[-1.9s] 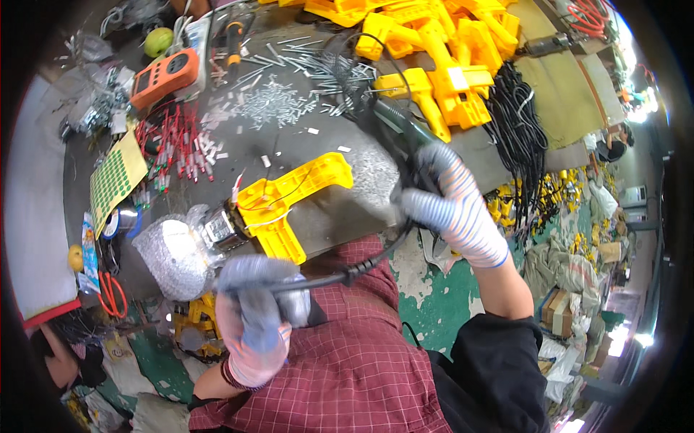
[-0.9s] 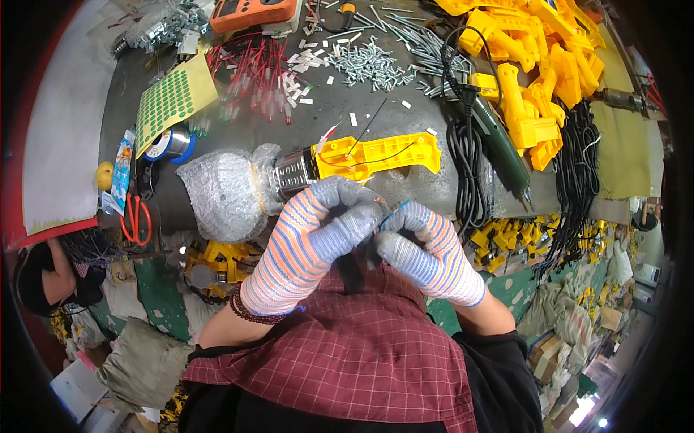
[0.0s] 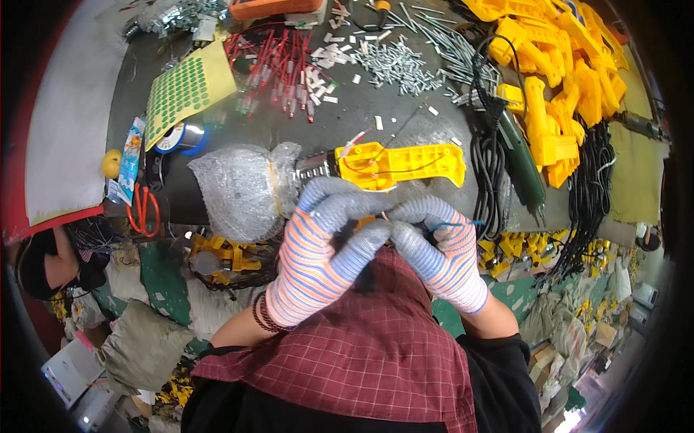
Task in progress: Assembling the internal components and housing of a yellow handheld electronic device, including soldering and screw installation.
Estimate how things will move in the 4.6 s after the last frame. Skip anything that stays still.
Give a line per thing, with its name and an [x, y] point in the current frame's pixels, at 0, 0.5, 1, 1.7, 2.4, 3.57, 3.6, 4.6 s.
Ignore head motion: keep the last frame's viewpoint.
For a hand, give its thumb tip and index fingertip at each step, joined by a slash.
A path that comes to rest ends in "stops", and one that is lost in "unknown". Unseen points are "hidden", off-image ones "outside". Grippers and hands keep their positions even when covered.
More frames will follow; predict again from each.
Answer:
small white insulating sleeve: hidden hidden hidden hidden [372, 204] [404, 212] [407, 211] [400, 212]
left hand: [381, 230]/[381, 209] [372, 226]/[366, 219] [358, 47]/[352, 42] [362, 55]/[351, 45] [364, 214]/[360, 201] [385, 226]/[391, 204] [379, 224]/[380, 195] [356, 187]/[359, 172]
right hand: [391, 233]/[387, 220] [390, 230]/[392, 219] [412, 212]/[415, 204] [424, 218]/[426, 210] [405, 218]/[401, 213] [419, 223]/[417, 204] [424, 221]/[422, 202] [406, 233]/[406, 223]

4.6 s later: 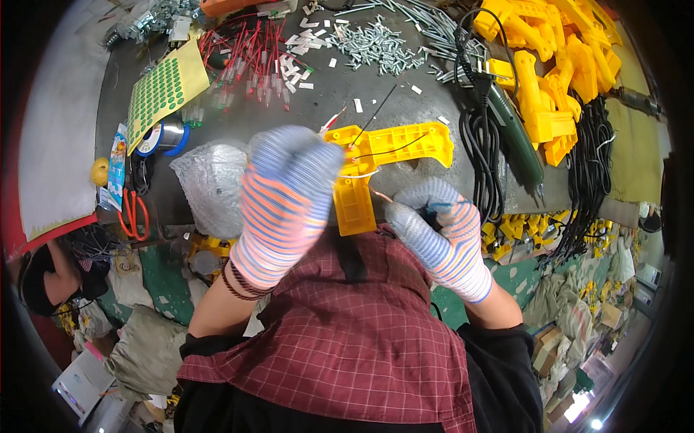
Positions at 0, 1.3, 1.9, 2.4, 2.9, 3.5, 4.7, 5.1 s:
bundled black power cord: [485, 179] [476, 172] [482, 173] [468, 176] [472, 177] [475, 177] [470, 172] [469, 172]
left hand: [334, 173]/[335, 157] [344, 188]/[347, 173] [339, 176]/[338, 163] [339, 183]/[341, 165] [344, 194]/[354, 170] [347, 186]/[350, 168] [345, 175]/[346, 162] [347, 181]/[347, 168]
right hand: [391, 219]/[391, 209] [389, 187]/[393, 181] [382, 153]/[384, 134] [349, 194]/[356, 188] [364, 182]/[371, 181] [376, 182]/[376, 164] [367, 180]/[368, 169] [375, 186]/[375, 165]

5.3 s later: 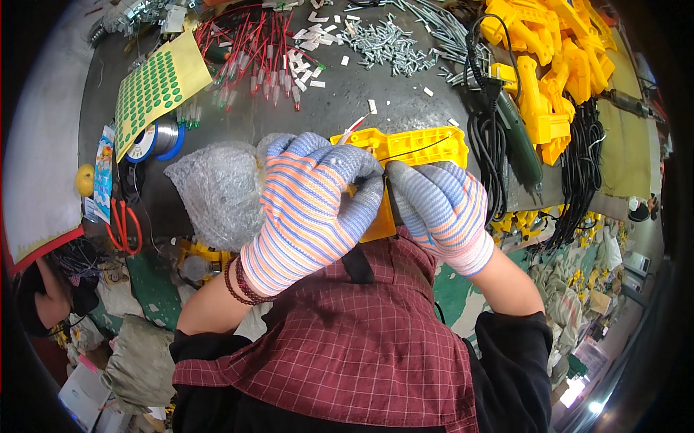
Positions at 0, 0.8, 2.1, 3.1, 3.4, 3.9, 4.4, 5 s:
yellow tool housing with motor and bubble-wrapped head: [356, 141] [356, 141] [366, 155] [370, 179] stops
bundled black power cord: [491, 178] [490, 175] [493, 150] [499, 161] [501, 160] [473, 233] [470, 233] [463, 235]
small white insulating sleeve: hidden hidden [441, 198] hidden hidden [418, 192] [418, 192] hidden
left hand: [367, 187]/[368, 173] [361, 203]/[372, 192] [357, 193]/[359, 183] [404, 140]/[404, 131] [411, 136]/[409, 132] [422, 143]/[417, 144] [419, 149]/[416, 151] [403, 153]/[400, 146]
right hand: [399, 197]/[395, 171] [394, 210]/[386, 192] [452, 187]/[443, 186] [410, 161]/[413, 150] [408, 160]/[411, 149] [483, 134]/[484, 126] [450, 155]/[433, 128] [441, 154]/[451, 140]

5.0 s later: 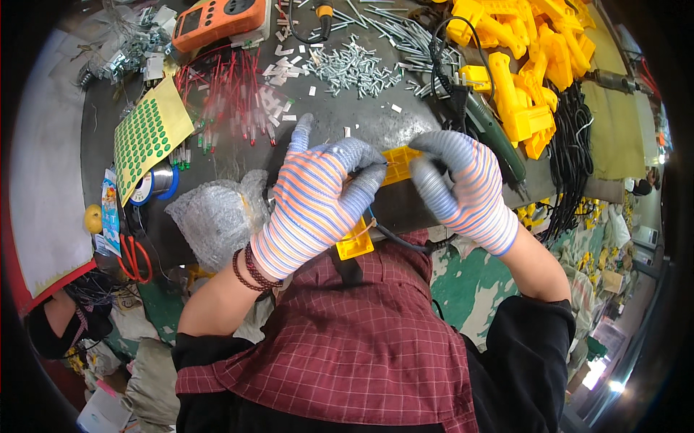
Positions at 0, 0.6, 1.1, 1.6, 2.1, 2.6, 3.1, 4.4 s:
bundled black power cord: [436, 247] [435, 247] [435, 245] [455, 149] [448, 179] [459, 192] [456, 221] [452, 226]
small white insulating sleeve: hidden hidden hidden hidden [289, 107] [359, 93] [413, 159] [404, 170]
left hand: [372, 175]/[368, 169] [369, 173]/[367, 167] [375, 174]/[376, 165] [384, 199]/[386, 188] [388, 197]/[389, 176] [389, 187]/[384, 174] [374, 180]/[377, 172] [379, 181]/[378, 175]
right hand: [409, 172]/[417, 157] [413, 159]/[415, 175] [410, 156]/[413, 177] [411, 197]/[398, 182] [300, 107]/[295, 95] [362, 97]/[362, 88] [421, 165]/[415, 153] [412, 176]/[410, 164]

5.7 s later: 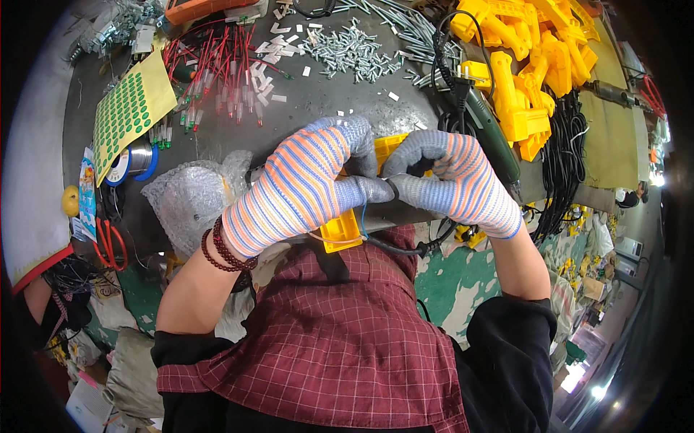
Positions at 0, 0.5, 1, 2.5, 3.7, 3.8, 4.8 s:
bundled black power cord: [447, 229] [445, 236] [437, 243] [437, 241] [462, 177] [464, 177] [476, 156]
left hand: [381, 197]/[356, 168] [374, 191]/[359, 166] [375, 186]/[365, 171] [377, 176]/[375, 159] [370, 170]/[369, 163] [370, 170]/[369, 163] [358, 164]/[352, 150]
right hand: [397, 187]/[390, 174] [401, 182]/[398, 165] [400, 173]/[408, 159] [401, 172]/[405, 153] [395, 244]/[400, 223] [396, 241]/[400, 222] [428, 181]/[432, 161]

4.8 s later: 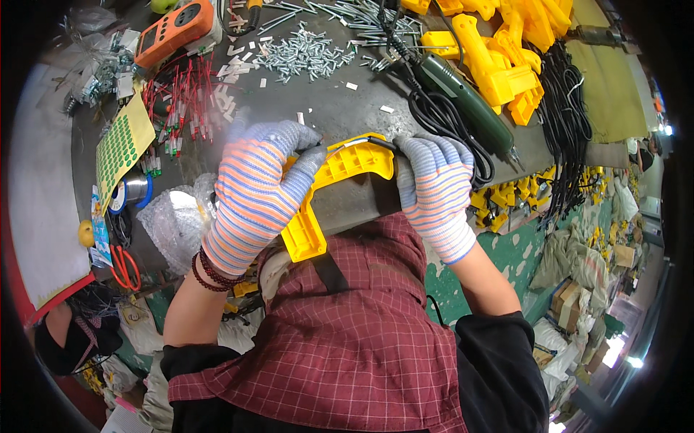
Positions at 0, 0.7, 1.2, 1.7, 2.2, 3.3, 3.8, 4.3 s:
yellow tool housing with motor and bubble-wrapped head: [299, 208] [285, 193] [282, 190] [259, 186] stops
bundled black power cord: [447, 126] [447, 133] [448, 138] [448, 132] [433, 118] [432, 120] [438, 125] [436, 130]
small white insulating sleeve: hidden [368, 201] [377, 212] [355, 173] [331, 132] [339, 140] [320, 128] hidden
small white insulating sleeve: hidden [329, 178] [329, 199] [287, 150] [276, 143] [278, 147] [269, 133] [275, 138]
left hand: [317, 159]/[309, 147] [277, 192]/[264, 177] [259, 232]/[231, 170] [236, 230]/[212, 173] [247, 232]/[208, 173] stops
right hand: [406, 163]/[403, 141] [399, 205]/[412, 186] [431, 225]/[421, 210] [382, 149]/[380, 131] [375, 174]/[378, 128] [401, 162]/[400, 144] [378, 163]/[378, 136] [367, 180]/[380, 145]

